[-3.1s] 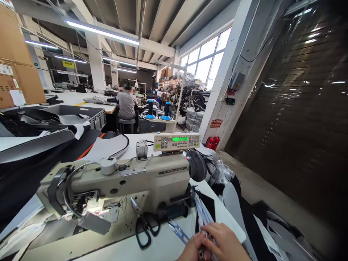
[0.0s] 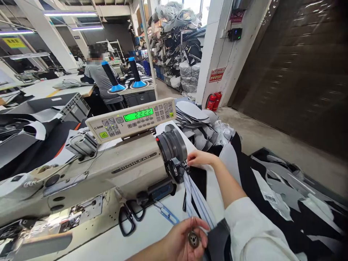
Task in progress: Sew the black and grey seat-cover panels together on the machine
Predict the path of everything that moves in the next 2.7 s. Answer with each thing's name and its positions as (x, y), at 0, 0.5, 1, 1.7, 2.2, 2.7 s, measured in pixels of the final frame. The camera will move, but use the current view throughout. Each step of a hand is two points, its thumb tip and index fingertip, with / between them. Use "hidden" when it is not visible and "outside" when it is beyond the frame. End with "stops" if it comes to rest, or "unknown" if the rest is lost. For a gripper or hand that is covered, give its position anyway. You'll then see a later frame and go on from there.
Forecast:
metal bobbin with black thread: (193, 239) (194, 240) (194, 240) (195, 233) (190, 228) (186, 223)
left hand: (196, 218)/(207, 227) (189, 209)/(208, 228) (190, 210)/(209, 227) (195, 227)/(205, 226) unknown

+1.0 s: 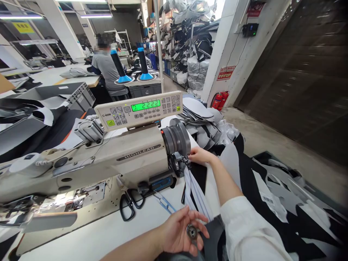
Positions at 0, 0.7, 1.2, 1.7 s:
metal bobbin with black thread: (191, 231) (193, 225) (189, 220) (184, 215)
left hand: (189, 204)/(207, 221) (194, 220)/(204, 219) unknown

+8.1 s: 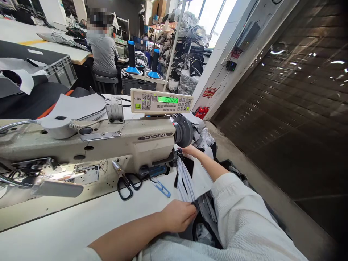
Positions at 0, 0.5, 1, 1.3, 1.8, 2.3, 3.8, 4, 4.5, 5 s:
blue thread snips: (161, 188) (161, 188) (161, 188) (161, 188) (155, 184) (173, 170) hidden hidden (196, 154) (191, 151)
left hand: (192, 217)/(193, 218) (193, 217)/(193, 218) (193, 217)/(193, 217) (193, 217)/(194, 217) (193, 216)/(193, 214) (193, 219)/(191, 217) (193, 220)/(193, 220) (194, 221)/(195, 221) (193, 219)/(195, 221) (191, 229)/(191, 225)
right hand: (178, 145)/(178, 145) (179, 144)/(178, 143) (180, 143)/(180, 143) (184, 148)/(185, 152) (160, 189)/(153, 177) (177, 171)/(171, 170) unknown

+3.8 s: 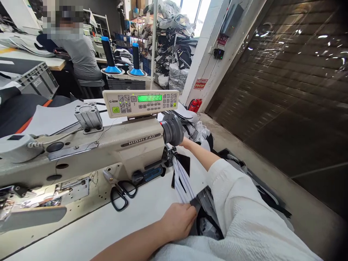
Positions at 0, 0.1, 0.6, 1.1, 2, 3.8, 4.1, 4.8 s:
blue thread snips: hidden hidden (189, 150) (186, 147) (181, 144) (140, 184) (138, 189) (143, 188)
left hand: (193, 218)/(193, 218) (193, 219)/(194, 219) (193, 217)/(195, 218) (192, 227)/(192, 223) unknown

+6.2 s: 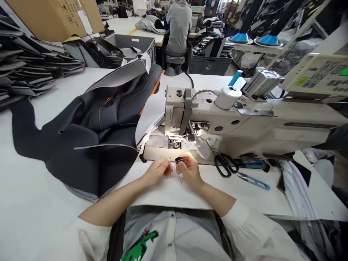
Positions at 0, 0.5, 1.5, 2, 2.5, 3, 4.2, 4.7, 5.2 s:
metal bobbin with black thread: (179, 159) (178, 156) (158, 147) (167, 151) (171, 149) (176, 145) stops
left hand: (168, 158)/(172, 168) (176, 159)/(173, 159) (160, 147)/(161, 147) (169, 151)/(168, 153) (174, 153)/(171, 149) (165, 152)/(174, 143) (172, 152)/(174, 155) (172, 160)/(176, 159) (174, 160)/(178, 160)
right hand: (179, 162)/(178, 161) (177, 156)/(181, 159) (172, 164)/(167, 158) (171, 172)/(168, 169) (177, 148)/(177, 150) (180, 143)/(178, 141) (208, 181)/(196, 176) unknown

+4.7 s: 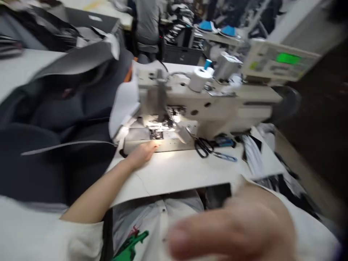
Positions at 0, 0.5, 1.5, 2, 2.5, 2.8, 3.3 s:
blue thread snips: (224, 157) (224, 157) (176, 145) (162, 138) (162, 138) (175, 139) (176, 135)
left hand: (157, 148)/(161, 147) (159, 147)/(163, 147) (148, 135)/(146, 141) (151, 135)/(146, 142) (141, 127)/(142, 132) (142, 124)/(140, 129) (142, 124)/(140, 130)

